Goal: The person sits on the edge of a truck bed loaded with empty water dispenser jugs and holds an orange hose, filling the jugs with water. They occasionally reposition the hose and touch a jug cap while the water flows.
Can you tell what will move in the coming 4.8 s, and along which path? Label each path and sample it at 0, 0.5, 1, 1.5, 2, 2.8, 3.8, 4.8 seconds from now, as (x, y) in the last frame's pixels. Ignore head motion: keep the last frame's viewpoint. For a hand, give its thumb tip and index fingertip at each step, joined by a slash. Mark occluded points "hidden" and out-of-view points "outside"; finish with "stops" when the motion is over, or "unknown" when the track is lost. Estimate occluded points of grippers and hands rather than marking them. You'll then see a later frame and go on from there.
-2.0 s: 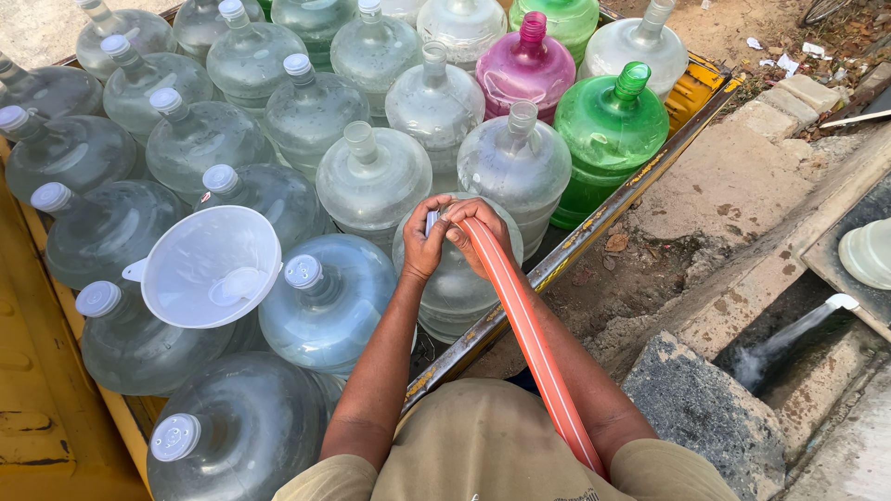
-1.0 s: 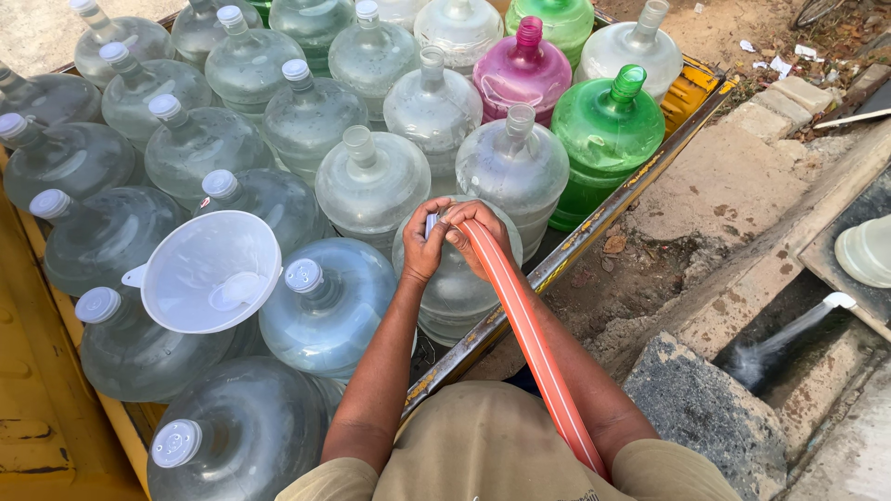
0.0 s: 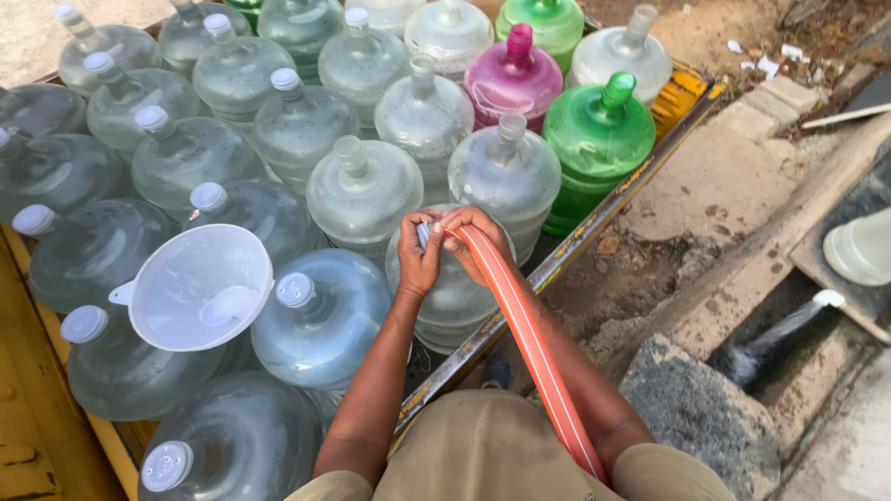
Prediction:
orange hose with white stripes: (530, 342) (523, 345) (515, 342) (513, 339) (512, 339) (509, 339) (515, 334) (516, 333)
right hand: (445, 244)/(449, 228) (433, 249)/(444, 229) (433, 245)/(438, 224) stops

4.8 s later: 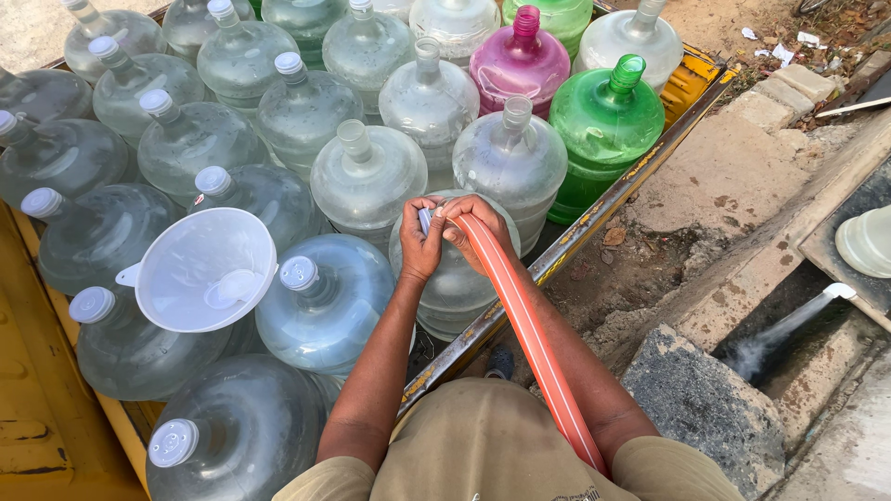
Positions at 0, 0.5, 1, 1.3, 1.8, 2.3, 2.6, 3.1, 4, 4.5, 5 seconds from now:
orange hose with white stripes: (529, 331) (530, 331) (528, 334) (522, 334) (520, 333) (514, 335) (514, 335) (510, 336) (504, 341) (506, 336) (503, 330)
small pale blue jug cap: (425, 220) (424, 220) (423, 223) (418, 220) (417, 219) (410, 221) (410, 221) (408, 221) (395, 219) (388, 216) (380, 216)
left hand: (441, 208)/(432, 203) (441, 209)/(431, 204) (439, 211)/(429, 206) (435, 208)/(426, 204) (433, 209)/(424, 204) (427, 210)/(418, 205) (428, 209)/(418, 205) (425, 209)/(416, 204) (403, 205)/(410, 205) (395, 199)/(399, 199) (385, 190)/(386, 195)
right hand: (445, 236)/(450, 215) (444, 236)/(450, 217) (442, 239)/(448, 218) (438, 237)/(443, 217) (435, 238)/(442, 217) (428, 238)/(435, 218) (427, 238)/(435, 218) (424, 238)/(432, 218) (415, 241)/(424, 221) (414, 238)/(425, 218) (413, 231)/(425, 212)

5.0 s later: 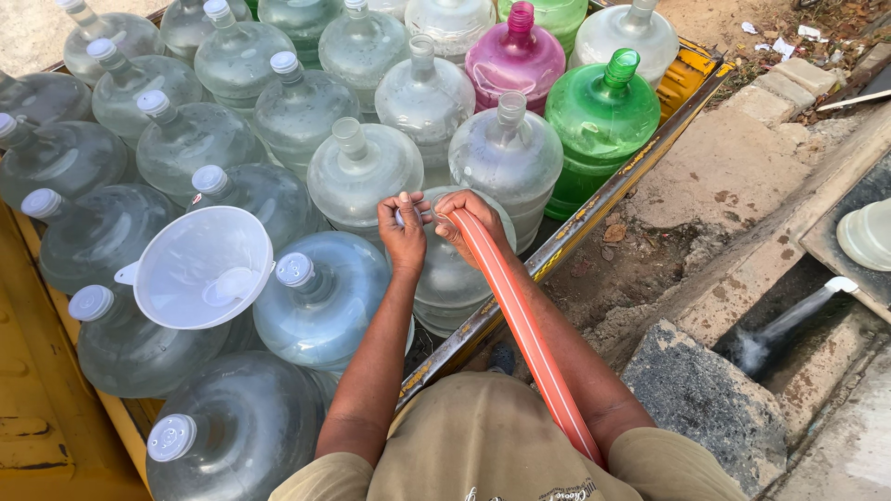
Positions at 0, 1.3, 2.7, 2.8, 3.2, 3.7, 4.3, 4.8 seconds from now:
orange hose with white stripes: (526, 326) (525, 321) (554, 293) (556, 287) (565, 272) (556, 276) (568, 259) (572, 238)
small pale blue jug cap: (400, 217) (411, 214) (425, 200) (427, 196) (435, 201) (445, 215) stops
left hand: (405, 191)/(405, 196) (422, 197)/(422, 193) (445, 190)/(448, 181) (448, 187)/(452, 177) (453, 200)/(458, 179) (463, 208)/(459, 184) stops
right hand: (435, 231)/(446, 212) (434, 229)/(445, 208) (458, 203)/(460, 182) (462, 198)/(463, 175) (472, 205)/(467, 182) (446, 201)/(461, 185) (451, 195)/(458, 190) (456, 195)/(456, 188)

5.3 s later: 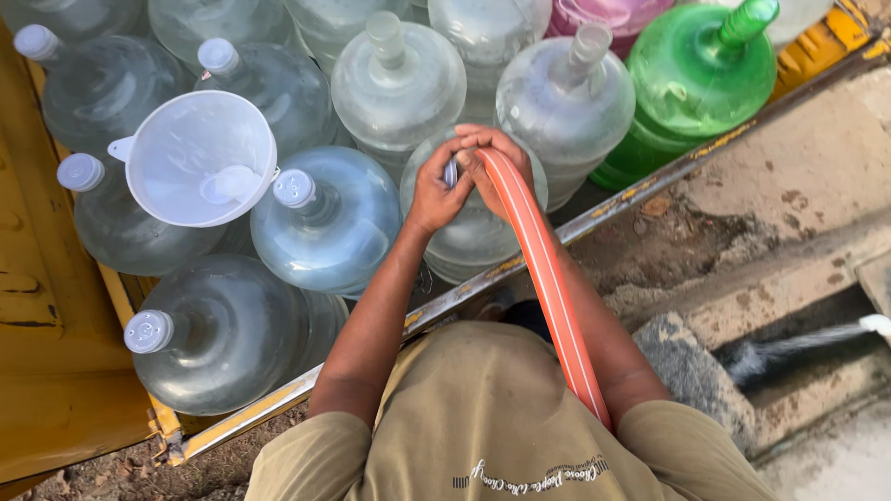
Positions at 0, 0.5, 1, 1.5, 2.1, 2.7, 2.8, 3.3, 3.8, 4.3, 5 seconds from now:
orange hose with white stripes: (550, 278) (537, 292) (540, 289) (542, 296) (541, 299) (535, 302) (534, 302) (540, 306) stops
right hand: (459, 157)/(466, 145) (459, 153)/(466, 141) (463, 155)/(469, 140) (464, 161)/(469, 139) (463, 160)/(471, 138) (467, 169)/(488, 137) (470, 169)/(490, 143) (474, 169)/(492, 148) stops

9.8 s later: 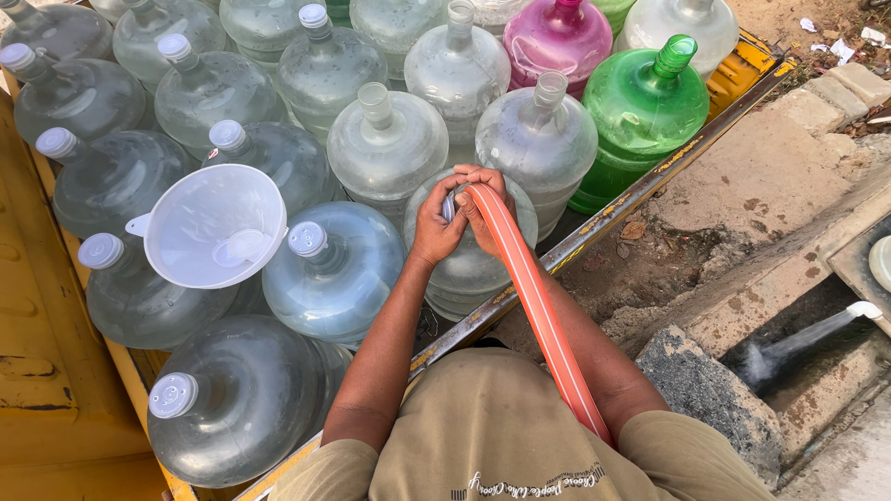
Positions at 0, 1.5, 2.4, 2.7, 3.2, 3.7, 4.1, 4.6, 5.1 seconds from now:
orange hose with white stripes: (536, 303) (536, 300) (536, 300) (535, 300) (536, 299) (537, 298) (539, 296) (544, 288) (554, 276)
small pale blue jug cap: (448, 206) (448, 204) (449, 203) (447, 204) (449, 203) (451, 203) (452, 200) (444, 193) (432, 195)
left hand: (472, 200)/(463, 178) (471, 198)/(463, 176) (472, 197)/(463, 175) (471, 197)/(463, 176) (473, 197)/(465, 174) (474, 197)/(465, 174) (472, 196)/(465, 171) (456, 184)/(456, 163) (420, 172)/(424, 172)
right hand: (459, 196)/(470, 178) (458, 195)/(469, 176) (458, 193)/(469, 174) (458, 195)/(469, 176) (459, 194)/(470, 175) (460, 194)/(471, 175) (461, 195)/(473, 173) (471, 189)/(485, 170) (479, 177)/(492, 160)

